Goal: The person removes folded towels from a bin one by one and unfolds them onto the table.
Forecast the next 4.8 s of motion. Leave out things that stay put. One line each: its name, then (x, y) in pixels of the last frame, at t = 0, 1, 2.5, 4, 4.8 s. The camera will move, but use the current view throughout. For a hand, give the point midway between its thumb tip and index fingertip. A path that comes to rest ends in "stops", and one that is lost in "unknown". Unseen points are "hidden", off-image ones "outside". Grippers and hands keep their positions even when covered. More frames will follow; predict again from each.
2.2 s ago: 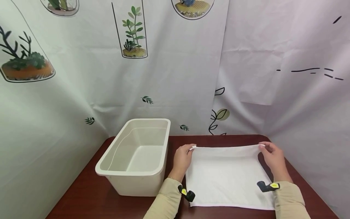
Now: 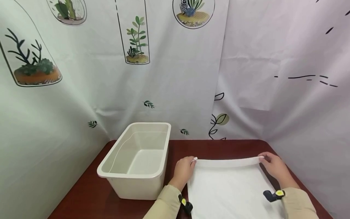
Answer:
white towel: (232, 195) (226, 186) (226, 183) (226, 182) (214, 170)
left hand: (194, 162) (196, 144) (202, 164) (202, 185) (194, 174)
right hand: (260, 159) (243, 143) (235, 160) (248, 187) (235, 174)

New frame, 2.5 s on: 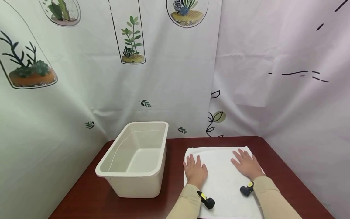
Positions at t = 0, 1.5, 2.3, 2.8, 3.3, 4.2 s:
white towel: (224, 180) (223, 179) (212, 168) stops
left hand: (199, 162) (200, 182) (192, 171) stops
right hand: (232, 157) (245, 183) (232, 171) stops

